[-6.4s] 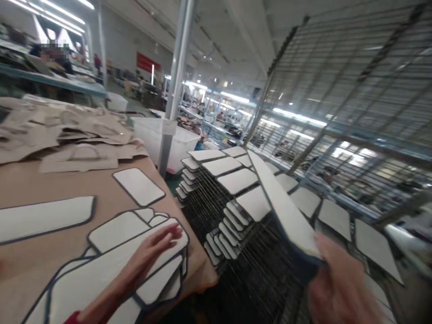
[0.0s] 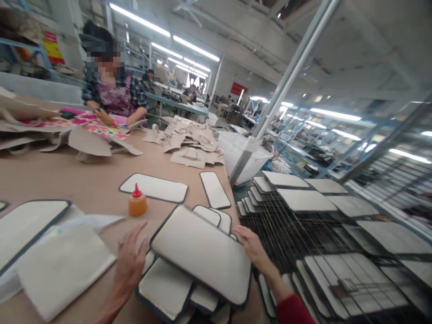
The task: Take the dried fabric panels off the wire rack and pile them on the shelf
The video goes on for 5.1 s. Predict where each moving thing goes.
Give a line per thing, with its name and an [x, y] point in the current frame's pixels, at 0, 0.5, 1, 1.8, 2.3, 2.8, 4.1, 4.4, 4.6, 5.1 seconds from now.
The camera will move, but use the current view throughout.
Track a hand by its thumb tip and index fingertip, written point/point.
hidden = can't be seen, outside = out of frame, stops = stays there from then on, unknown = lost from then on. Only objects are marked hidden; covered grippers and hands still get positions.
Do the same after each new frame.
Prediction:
white dark-edged fabric panel: [201, 252] [224, 256] [224, 256] [224, 256] hidden hidden hidden hidden hidden hidden
white dark-edged fabric panel: [307, 200] [309, 200] [320, 199] [193, 245] [193, 245] [193, 245] hidden hidden hidden hidden
white dark-edged fabric panel: [287, 180] [287, 180] [287, 180] [287, 180] [289, 179] [289, 175] hidden [191, 236] stops
right hand: [240, 236]/[233, 231] [315, 217]/[305, 198] [316, 205]/[307, 197] [237, 265]/[231, 234] [268, 180]/[273, 177] [308, 180]/[301, 170] [345, 210]/[345, 203] [349, 206]/[343, 206] unknown

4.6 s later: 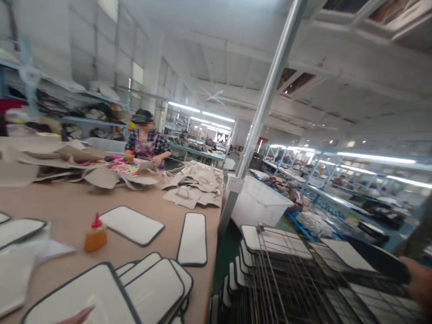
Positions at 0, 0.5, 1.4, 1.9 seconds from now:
white dark-edged fabric panel: hidden hidden outside [124, 321]

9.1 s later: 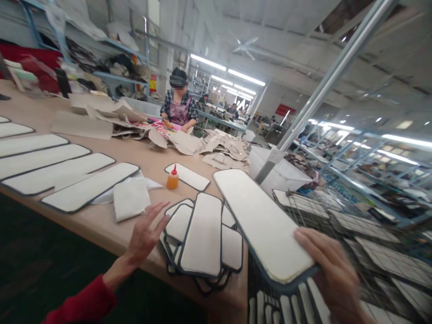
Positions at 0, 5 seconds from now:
left hand: [169, 216]/[171, 203] [214, 245]/[215, 230]

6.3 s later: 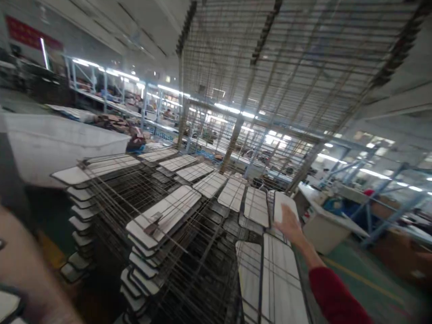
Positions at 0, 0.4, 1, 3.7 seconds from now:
white dark-edged fabric panel: [285, 211] hidden hidden outside

